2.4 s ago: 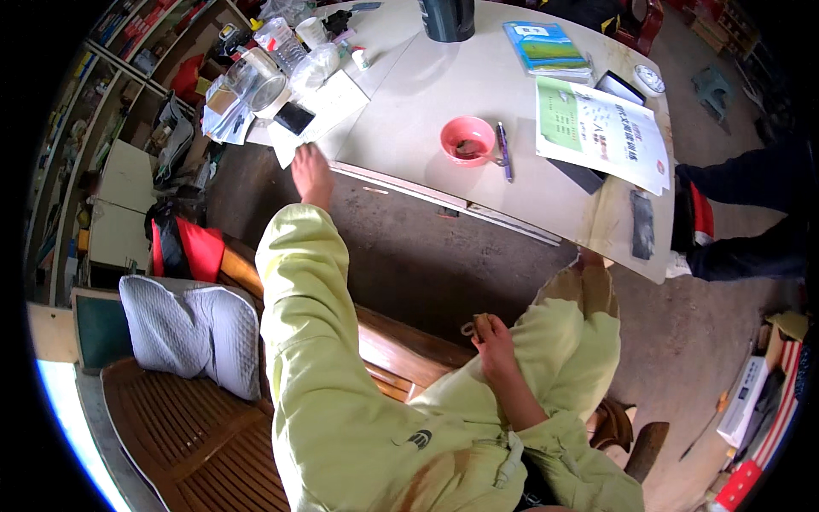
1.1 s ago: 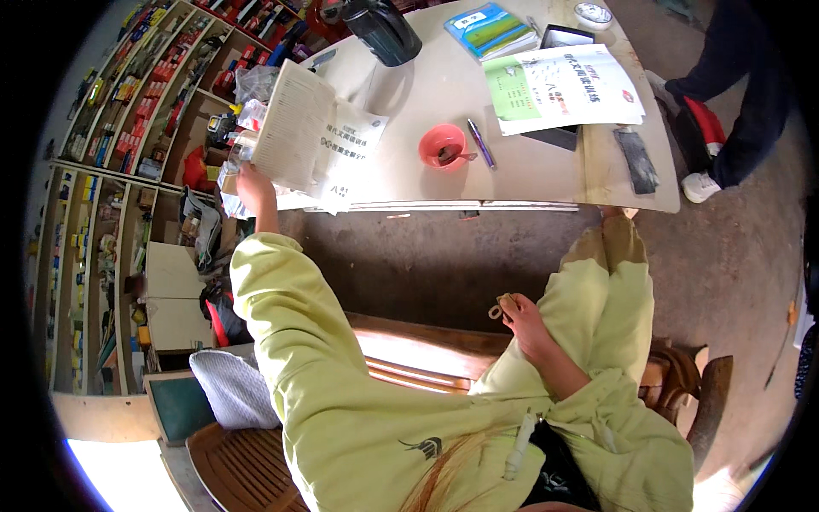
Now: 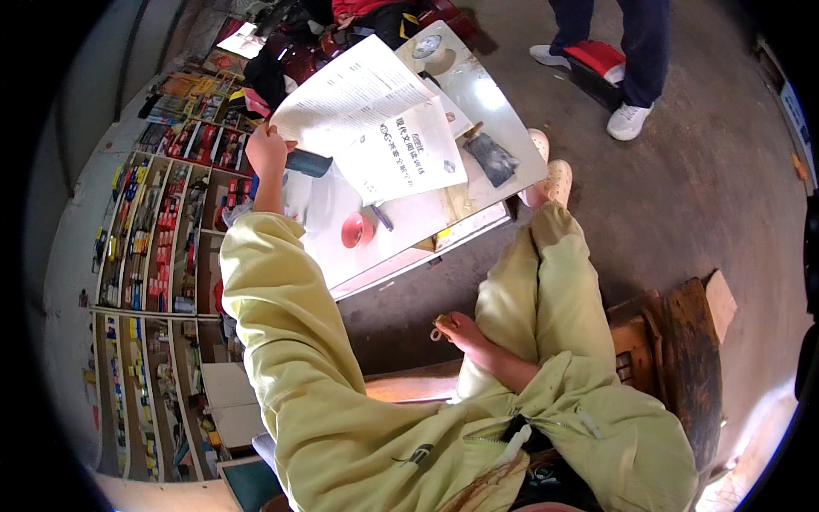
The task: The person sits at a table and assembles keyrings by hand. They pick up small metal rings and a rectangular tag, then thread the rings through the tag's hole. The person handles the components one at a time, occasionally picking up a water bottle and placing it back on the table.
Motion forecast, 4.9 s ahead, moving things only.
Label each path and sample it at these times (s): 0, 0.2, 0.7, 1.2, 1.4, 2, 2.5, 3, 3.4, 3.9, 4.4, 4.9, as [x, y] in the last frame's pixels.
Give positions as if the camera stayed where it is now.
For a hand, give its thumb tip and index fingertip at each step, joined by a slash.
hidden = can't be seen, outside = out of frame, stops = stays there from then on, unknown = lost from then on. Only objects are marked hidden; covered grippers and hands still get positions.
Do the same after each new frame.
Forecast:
white printed booklet: [371, 122] [381, 115] [421, 124] stops
metal spoon: [355, 233] [355, 233] [355, 233] [355, 233] [356, 223] [304, 241] [198, 204] [159, 236] [168, 210] [203, 173] [237, 136] outside
small metal ring with stem: [436, 334] [436, 334] [446, 329] [456, 323] stops
small tan and gray sanding pad: [444, 320] [445, 320] [451, 320] [464, 314] stops
left hand: [271, 123]/[275, 125] [296, 122]/[298, 124] [420, 281]/[419, 265] [388, 256]/[406, 251] [363, 215]/[370, 212] [324, 239]/[332, 232] [237, 204]/[253, 196] [224, 211]/[242, 209] [238, 188]/[257, 186] [265, 163]/[288, 162] [272, 126]/[291, 124] outside
right hand: [436, 321]/[443, 330] [436, 319]/[443, 326] [444, 317]/[447, 324] [460, 311]/[460, 316] stops

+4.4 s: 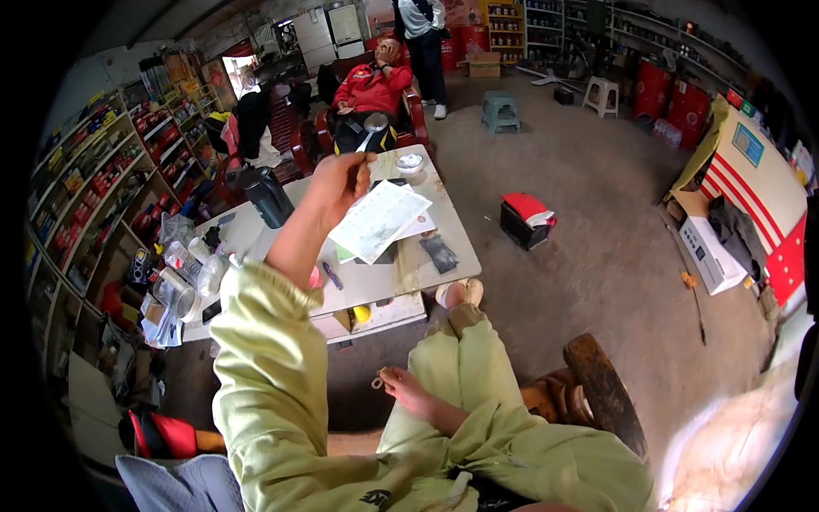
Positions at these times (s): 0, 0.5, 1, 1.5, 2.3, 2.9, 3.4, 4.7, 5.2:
metal spoon: [367, 138] [431, 79] [437, 91] [441, 85] [450, 99] [461, 98] [461, 90] hidden hidden
left hand: [357, 150]/[370, 158] [430, 90]/[438, 98] [431, 96]/[438, 106] [435, 98]/[442, 109] [441, 109]/[450, 121] [449, 107]/[458, 119] [441, 98]/[451, 108] [375, 405]/[377, 403] [374, 401]/[377, 400]

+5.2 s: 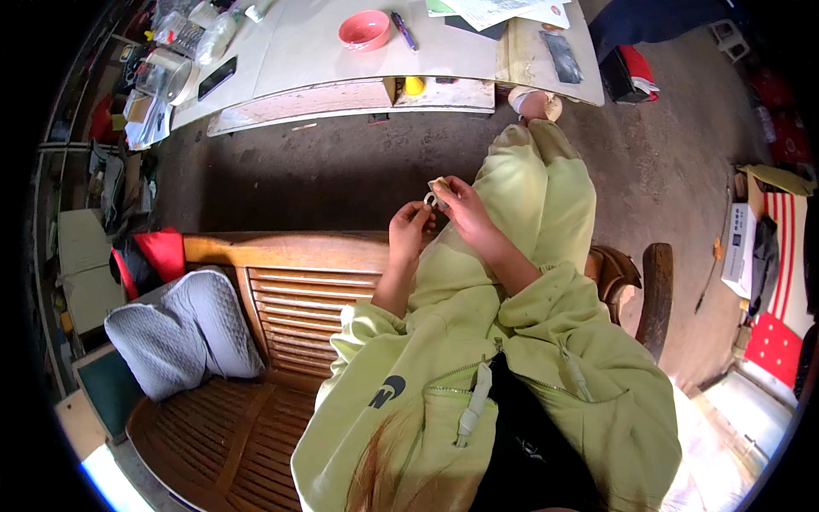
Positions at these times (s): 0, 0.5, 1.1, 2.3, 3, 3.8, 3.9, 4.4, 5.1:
small metal ring with stem: [430, 200] [424, 190] [429, 188] [431, 194] [406, 190] [431, 186] [432, 187] [429, 189] hidden
left hand: [427, 207]/[430, 207] [417, 202]/[421, 203] [423, 201]/[425, 203] [423, 200]/[425, 202] [412, 199]/[413, 200] [429, 200]/[429, 202] [428, 201]/[428, 203] [428, 203]/[428, 206] [428, 210]/[427, 211]

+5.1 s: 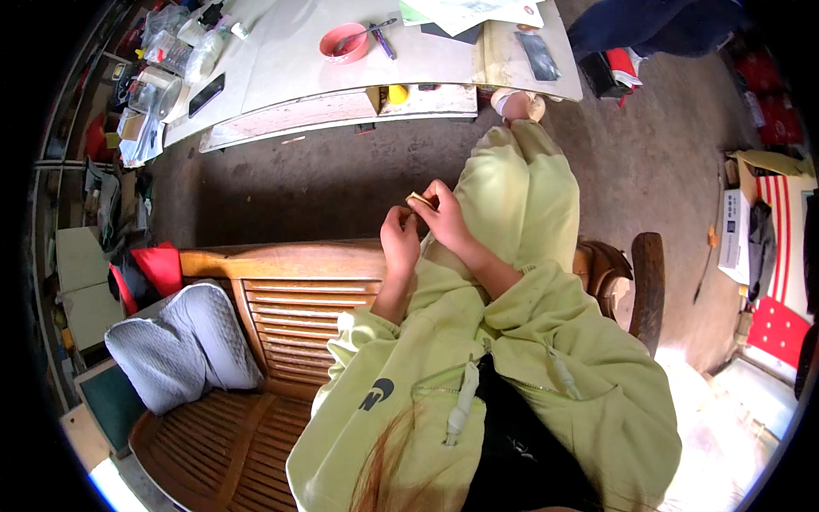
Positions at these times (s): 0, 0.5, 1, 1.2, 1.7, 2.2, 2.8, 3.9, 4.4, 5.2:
small metal ring with stem: hidden hidden hidden [416, 203] [421, 199] [415, 195] [413, 207] hidden [399, 208] [475, 87]
small tan and gray sanding pad: [420, 200] [418, 203] [415, 199] [427, 188] [433, 179] [432, 182] [425, 189] [429, 200] [427, 214] [493, 96]
left hand: [412, 214]/[412, 215] [412, 216]/[412, 217] [410, 216]/[411, 217] [412, 215]/[413, 216] [415, 212]/[415, 214] [415, 207]/[417, 208] [411, 214]/[413, 216] [419, 212]/[418, 221] [397, 209]/[396, 216] [468, 92]/[474, 93]
right hand: [415, 195]/[432, 196] [413, 200]/[430, 201] [412, 200]/[428, 204] [415, 193]/[431, 198] [423, 180]/[435, 188] [429, 183]/[435, 189] [415, 190]/[425, 191] [420, 204]/[426, 200] [417, 218]/[423, 211] [476, 101]/[484, 96]

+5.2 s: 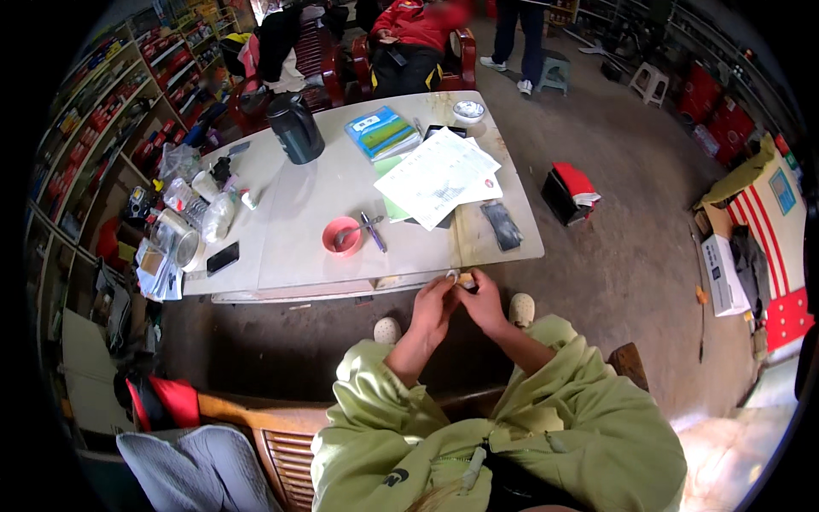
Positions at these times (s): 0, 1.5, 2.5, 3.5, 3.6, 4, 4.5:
white printed booklet: [436, 177] [442, 171] [282, 206] [276, 252] stops
green and white workbook: [482, 191] [407, 191] [274, 249] [310, 242] stops
small metal ring with stem: [452, 275] [414, 237] hidden [416, 253] [418, 254] [425, 258] [433, 257]
small tan and gray sanding pad: [467, 279] [424, 242] hidden [428, 247] [433, 249] [444, 249] [453, 250]
left hand: [447, 281]/[452, 280] [416, 238]/[418, 238] [413, 227]/[421, 223] [420, 251]/[423, 255] [421, 253]/[424, 255] [423, 263]/[427, 260] [431, 263]/[435, 259]
right hand: [454, 286]/[460, 280] [469, 176]/[469, 174] [293, 182]/[292, 183] [426, 246]/[427, 242] [431, 251]/[431, 244] [449, 250]/[447, 242] [455, 249]/[454, 248]

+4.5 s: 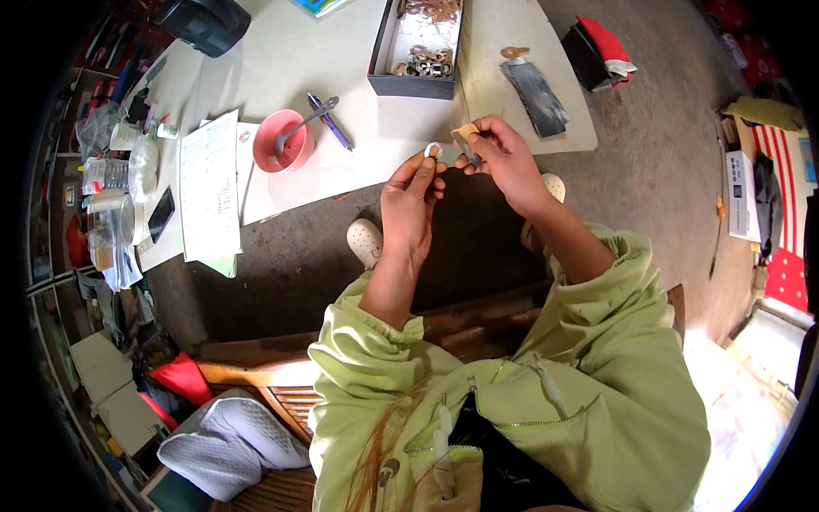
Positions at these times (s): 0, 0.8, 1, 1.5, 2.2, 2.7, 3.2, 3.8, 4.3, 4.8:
small metal ring with stem: [433, 151] [462, 127] [463, 126] [462, 133] [449, 144] [456, 147] [450, 149] [450, 145] [430, 127] [450, 128]
small tan and gray sanding pad: [466, 140] [501, 113] [508, 111] [494, 117] [485, 134] [489, 136] [481, 141] [483, 134] [518, 108] [515, 124]
left hand: [430, 163]/[436, 153] [450, 139]/[456, 128] [449, 140]/[456, 127] [457, 140]/[462, 131] [457, 144]/[462, 143] [468, 152]/[471, 156] [460, 149]/[464, 150] [457, 149]/[461, 147] [428, 133]/[432, 127] [446, 139]/[445, 130]
right hand: [470, 138]/[466, 135] [487, 119]/[488, 115] [495, 114]/[491, 115] [483, 122]/[482, 119] [471, 137]/[482, 133] [477, 138]/[485, 141] [470, 141]/[482, 139] [469, 139]/[480, 142] [518, 103]/[514, 116] [513, 114]/[513, 133]

